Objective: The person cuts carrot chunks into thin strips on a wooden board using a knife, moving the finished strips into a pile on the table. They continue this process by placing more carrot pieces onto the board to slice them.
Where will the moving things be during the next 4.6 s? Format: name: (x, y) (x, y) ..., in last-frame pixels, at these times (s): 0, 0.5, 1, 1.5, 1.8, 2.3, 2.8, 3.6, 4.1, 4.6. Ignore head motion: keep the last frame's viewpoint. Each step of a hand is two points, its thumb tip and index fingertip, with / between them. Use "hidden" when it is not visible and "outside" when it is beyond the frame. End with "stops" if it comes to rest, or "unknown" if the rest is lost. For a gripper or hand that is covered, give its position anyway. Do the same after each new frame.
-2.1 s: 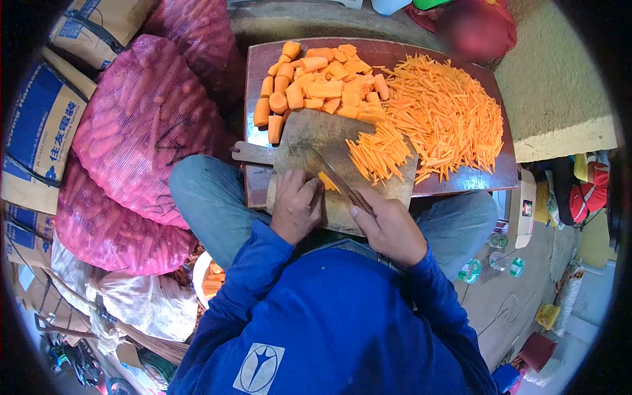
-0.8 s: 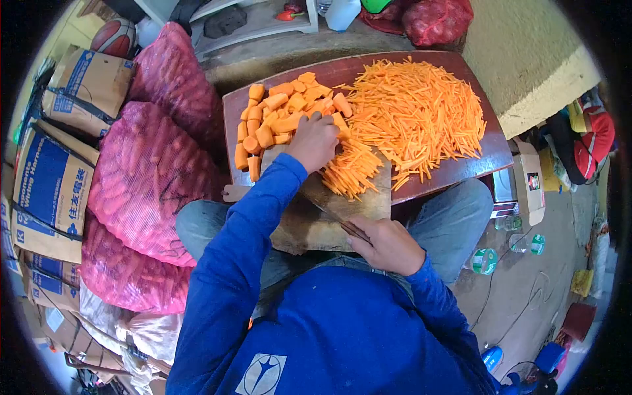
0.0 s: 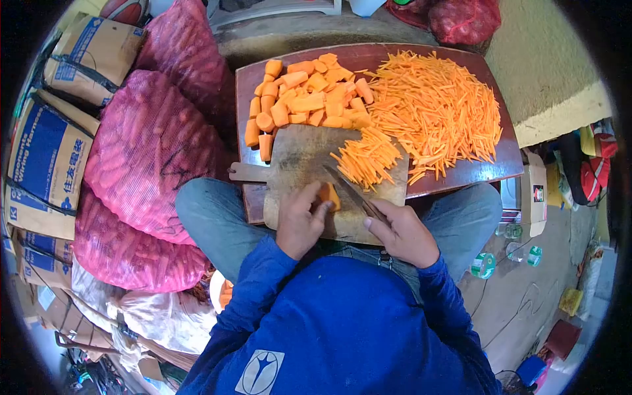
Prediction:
kitchen knife: (354, 193) (340, 207) (331, 197) (335, 214) (334, 215) (322, 203) (327, 213) (316, 202) (345, 196) (353, 203)
flat carrot slice: (330, 197) (336, 209) (332, 204) (330, 202) (326, 198) (324, 197) (327, 199) (323, 196) (337, 181) hidden
left hand: (322, 203)/(317, 186) (327, 211)/(331, 197) (324, 216)/(327, 201) (320, 219)/(328, 201) (321, 220)/(329, 199) (319, 225)/(326, 202) (316, 225)/(322, 203) (318, 219)/(321, 203) (298, 191)/(296, 187) (318, 114)/(317, 102)
right hand: (366, 222)/(367, 212) (356, 237)/(360, 223) (345, 228)/(349, 210) (344, 241)/(349, 226) (342, 242)/(346, 225) (336, 233)/(341, 218) (337, 239)/(342, 223) (330, 228)/(334, 213) (358, 227)/(361, 214) (365, 230)/(370, 217)

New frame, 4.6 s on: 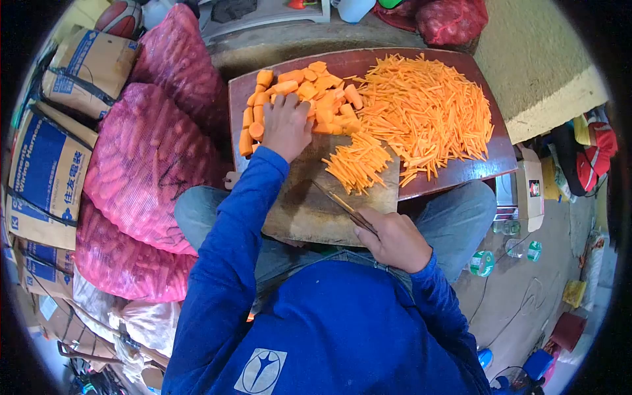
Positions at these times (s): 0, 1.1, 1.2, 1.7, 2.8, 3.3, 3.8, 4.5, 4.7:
kitchen knife: (345, 207) (343, 212) (344, 212) (327, 209) (319, 206) (315, 199) (316, 204) (312, 204) (314, 198)
long carrot slab: (299, 106) (316, 198) stops
left hand: (308, 121)/(307, 110) (304, 210)/(310, 195) (306, 213)/(312, 199) (308, 218)/(313, 199) (316, 217)/(318, 203) (317, 217)/(318, 203) (316, 217)/(316, 202) (312, 215)/(311, 203) (311, 214)/(311, 204)
right hand: (357, 233)/(362, 220) (349, 232)/(353, 223) (350, 235)/(353, 224) (339, 235)/(347, 222) (336, 238)/(336, 220) (330, 227)/(336, 213) (327, 230)/(336, 217) (325, 231)/(332, 216) (328, 222)/(332, 212)

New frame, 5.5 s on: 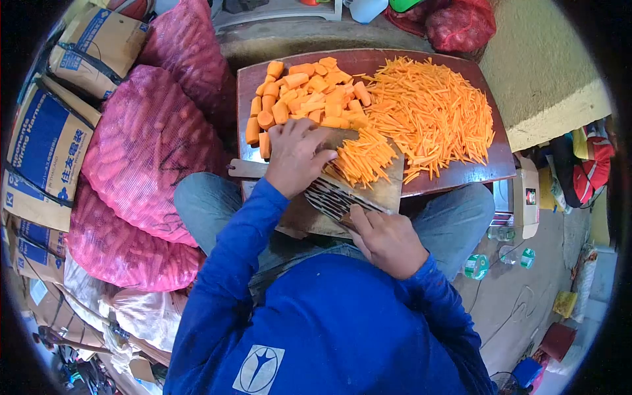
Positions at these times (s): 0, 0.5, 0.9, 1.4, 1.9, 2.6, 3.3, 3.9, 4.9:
kitchen knife: (341, 202) (353, 174) (349, 197) (343, 198) (354, 186) (341, 189) (325, 184) (328, 197) (327, 196)
long carrot slab: (342, 174) (350, 158) hidden hidden hidden hidden hidden hidden hidden
tapered carrot slice: hidden hidden hidden (315, 93) (317, 179) (326, 186) (324, 179) stops
left hand: (332, 156)/(327, 135) (298, 161)/(293, 152) (316, 112)/(311, 102) (317, 88)/(317, 83) (318, 197)/(318, 191) (324, 205)/(325, 187) (317, 204)/(326, 184) (318, 206)/(323, 188) (316, 206)/(318, 191)
right hand: (355, 232)/(358, 212) (363, 199)/(370, 191) (358, 220)/(363, 212) (357, 226)/(360, 213) (365, 212)/(368, 205) (352, 213)/(355, 206) (338, 213)/(345, 199) (339, 222)/(342, 201) (340, 224)/(341, 204)

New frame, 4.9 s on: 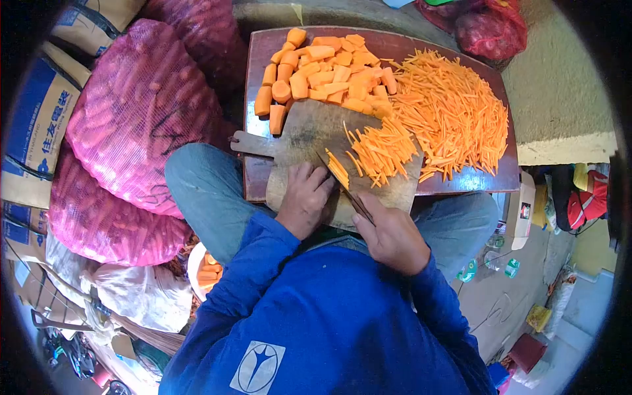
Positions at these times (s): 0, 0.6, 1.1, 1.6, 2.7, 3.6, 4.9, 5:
kitchen knife: (345, 188) (345, 184) (341, 186) (332, 178) (376, 187) (382, 188) stops
tapered carrot slice: (337, 169) (337, 170) (337, 170) (336, 167) (375, 157) hidden hidden hidden
small oval carrot slice: hidden hidden hidden hidden hidden (342, 99) (334, 125) (334, 125)
left hand: (327, 194)/(332, 178) (329, 194)/(333, 181) (327, 196)/(331, 183) (329, 193)/(331, 181) (338, 110)/(341, 96) (343, 102)/(343, 97) (375, 79)/(383, 64) (377, 73)/(386, 54)
right hand: (356, 220)/(358, 198) (355, 215)/(358, 193) (350, 215)/(353, 194) (341, 206)/(346, 188) (382, 213)/(381, 189) (387, 223)/(388, 198) stops

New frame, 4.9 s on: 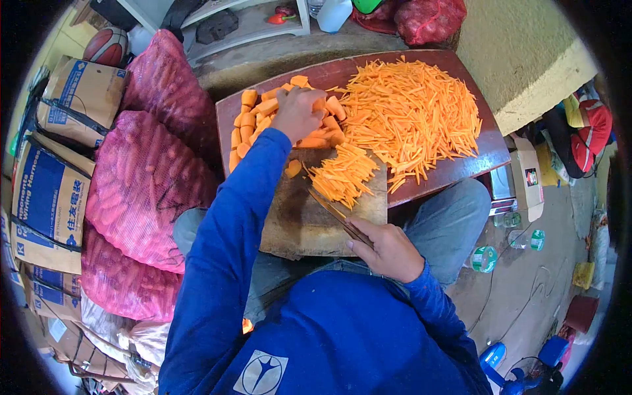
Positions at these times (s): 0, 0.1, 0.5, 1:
thick carrot wedge: (318, 105) (304, 105) (312, 210) (315, 212)
left hand: (319, 114)/(322, 97) (313, 109)/(314, 89) (301, 212)/(300, 193) (307, 235)/(309, 213)
right hand: (352, 244)/(350, 222) (353, 244)/(350, 221) (354, 235)/(352, 218) (335, 241)/(335, 223)

